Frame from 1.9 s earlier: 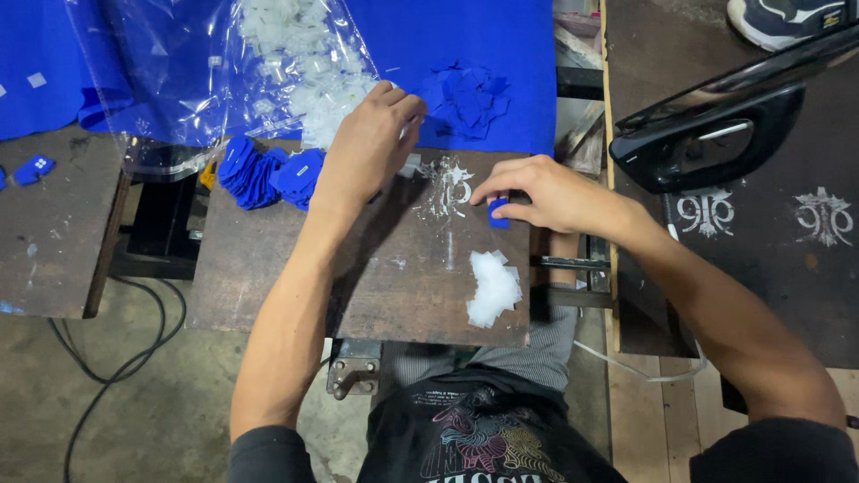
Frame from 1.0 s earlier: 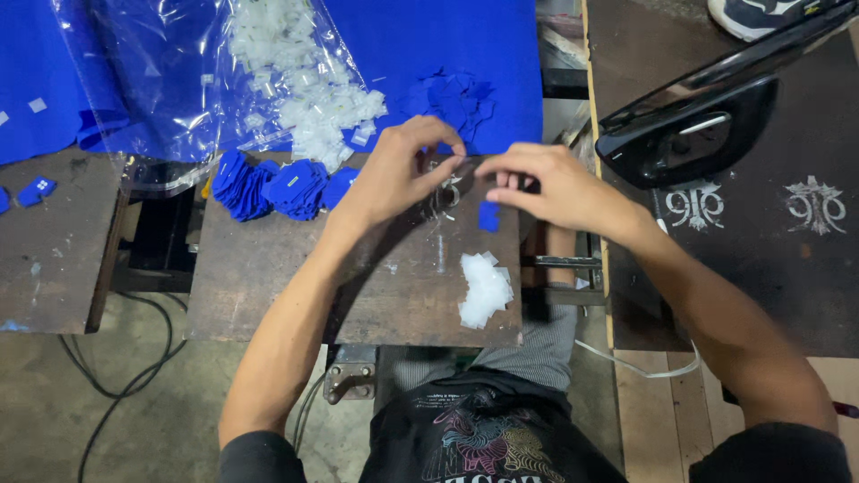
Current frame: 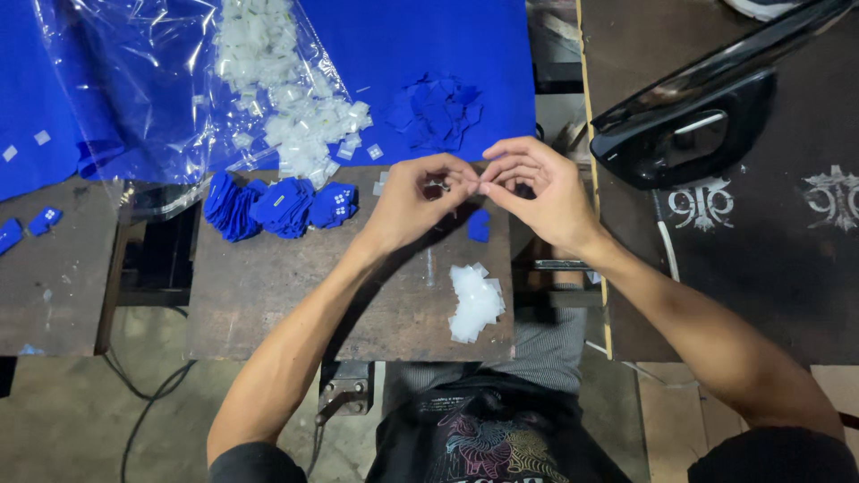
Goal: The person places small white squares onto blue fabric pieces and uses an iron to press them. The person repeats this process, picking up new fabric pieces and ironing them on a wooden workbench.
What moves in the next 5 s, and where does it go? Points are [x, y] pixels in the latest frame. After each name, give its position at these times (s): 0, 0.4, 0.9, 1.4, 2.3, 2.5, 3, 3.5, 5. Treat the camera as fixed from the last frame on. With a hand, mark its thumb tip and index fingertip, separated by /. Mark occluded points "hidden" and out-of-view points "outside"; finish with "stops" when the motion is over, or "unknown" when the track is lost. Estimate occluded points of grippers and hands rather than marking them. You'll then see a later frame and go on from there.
small white transfer square: [479, 181] [480, 183] [479, 186] [472, 187] [475, 218] stops
left hand: [475, 191]/[481, 178] [474, 190]/[483, 174] [471, 188]/[475, 168] [467, 189]/[474, 172] [441, 160]/[446, 151] [441, 160]/[446, 153] [440, 161]/[446, 154] [438, 161]/[444, 152] [446, 210]/[447, 205]
right hand: [481, 190]/[485, 148] [486, 192]/[497, 142] [481, 187]/[490, 154] [476, 193]/[474, 188] [478, 228]/[470, 213] [477, 228]/[469, 212] [476, 225]/[470, 209] [476, 224]/[469, 209] [511, 216]/[482, 177]

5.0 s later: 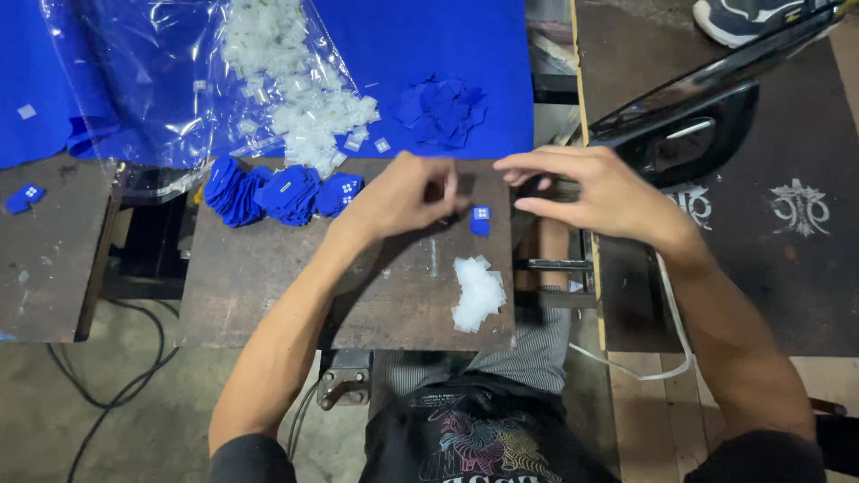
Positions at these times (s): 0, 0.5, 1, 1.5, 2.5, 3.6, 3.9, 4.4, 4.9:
left hand: [454, 201]/[455, 196] [465, 234]/[463, 226] [467, 229]/[453, 224] stops
right hand: [522, 204]/[496, 166] [497, 214]/[490, 200] [481, 217]/[474, 202] [480, 214]/[471, 198] [479, 214]/[471, 197] [481, 215]/[472, 194] [484, 217]/[476, 191] [482, 217]/[472, 196] [481, 215]/[469, 195]

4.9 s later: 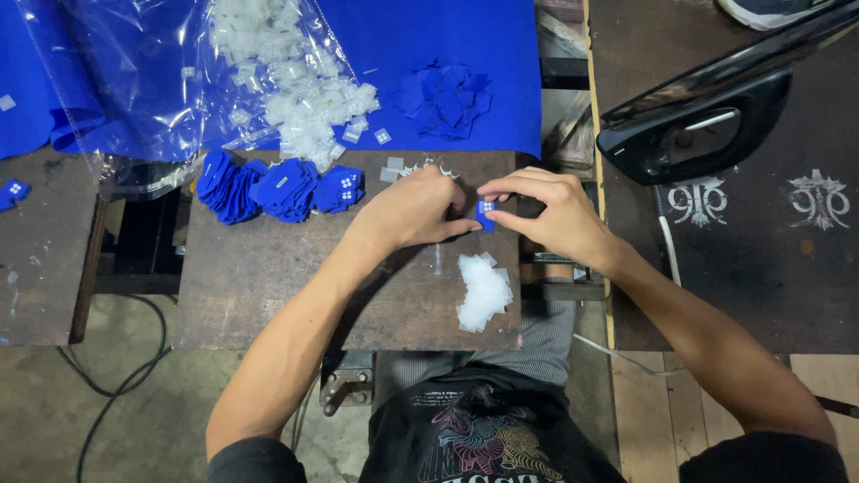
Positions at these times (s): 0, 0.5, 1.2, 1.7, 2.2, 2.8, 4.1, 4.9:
left hand: [471, 224]/[455, 221] [472, 222]/[476, 212] stops
right hand: [489, 212]/[478, 192] [490, 212]/[481, 190] [493, 214]/[484, 189] [495, 211]/[486, 188] [494, 211]/[487, 187] [496, 212]/[487, 187] [495, 212]/[489, 188] [510, 219]/[497, 177]

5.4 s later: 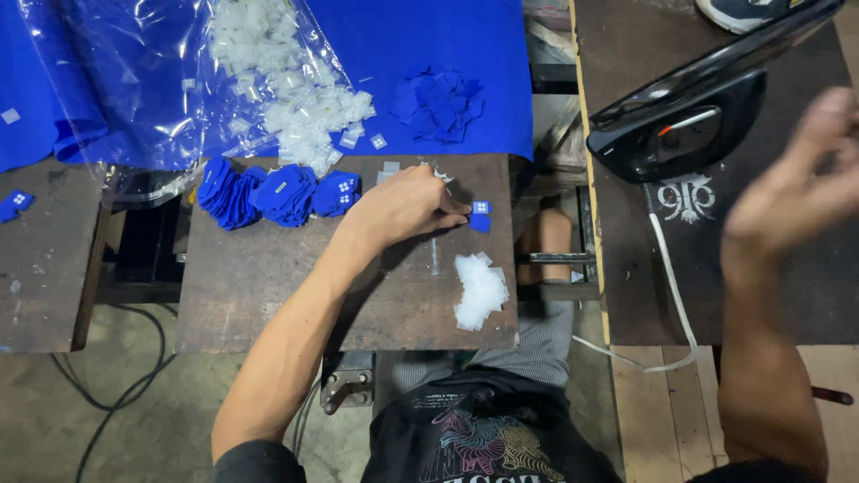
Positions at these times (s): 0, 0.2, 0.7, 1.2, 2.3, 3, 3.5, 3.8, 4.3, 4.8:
black clothes iron: [689, 105] [690, 107] [687, 93] [605, 194] [576, 194] [578, 200] [580, 199] [582, 199] [576, 196] [582, 202]
left hand: [463, 222]/[466, 213] [458, 219]/[443, 218] [431, 199]/[397, 204] [421, 211]/[388, 205] [418, 212]/[397, 210] stops

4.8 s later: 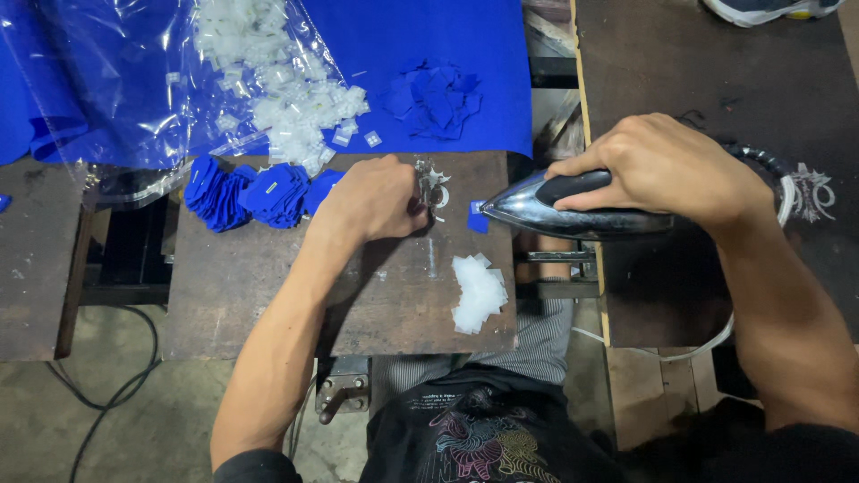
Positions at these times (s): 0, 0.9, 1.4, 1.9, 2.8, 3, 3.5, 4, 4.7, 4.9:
black clothes iron: [585, 203] [686, 114] [709, 102] [715, 120] stops
small blue fabric piece: [478, 217] [478, 217] [483, 218] [483, 215] [500, 171] [499, 174] [496, 172] [497, 173] [335, 192] [334, 192]
small white transfer square: [476, 207] [476, 207] [483, 207] [482, 206] [500, 162] [500, 166] [500, 165] [508, 159] hidden hidden
left hand: [416, 212]/[391, 210] [446, 220]/[428, 215] [462, 228]/[462, 225] [461, 224]/[455, 229] [493, 178]/[488, 162] [491, 183]/[499, 164] [493, 178]/[498, 157] [492, 181]/[497, 160] [327, 177]/[338, 174] [325, 175]/[335, 172]
right hand: [562, 206]/[553, 179] [681, 81]/[702, 50] [770, 96]/[780, 95] [826, 159]/[829, 131] [510, 168]/[529, 140] [505, 170]/[515, 153] [501, 174]/[502, 158] [520, 156]/[512, 155] [486, 270]/[489, 264] [487, 258]/[489, 257]

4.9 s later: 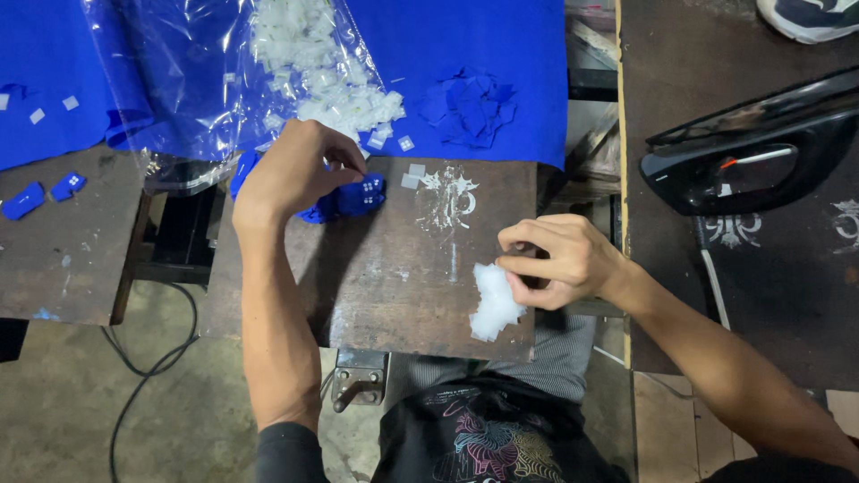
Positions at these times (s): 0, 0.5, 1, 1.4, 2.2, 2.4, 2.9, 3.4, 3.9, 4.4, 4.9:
small blue fabric piece: hidden hidden hidden hidden hidden hidden [516, 164] [516, 171] [508, 162] [518, 180] [505, 212]
left hand: [358, 177]/[367, 175] [362, 172]/[370, 164] [378, 159]/[388, 149] [394, 147]/[403, 143] [470, 135]/[472, 122] [461, 126]/[466, 116] [500, 174]/[506, 164] [502, 171]/[507, 160] [472, 143]/[476, 141] [512, 186]/[516, 184] [501, 200]/[503, 189]
right hand: [507, 269]/[508, 268] [513, 233]/[513, 236] [508, 232]/[504, 237] [509, 246]/[497, 258] [524, 203]/[508, 205] [525, 204]/[507, 204] [513, 204]/[519, 177] [523, 185]/[525, 187] [533, 177]/[522, 162] [525, 188]/[526, 176] [515, 208]/[513, 189]

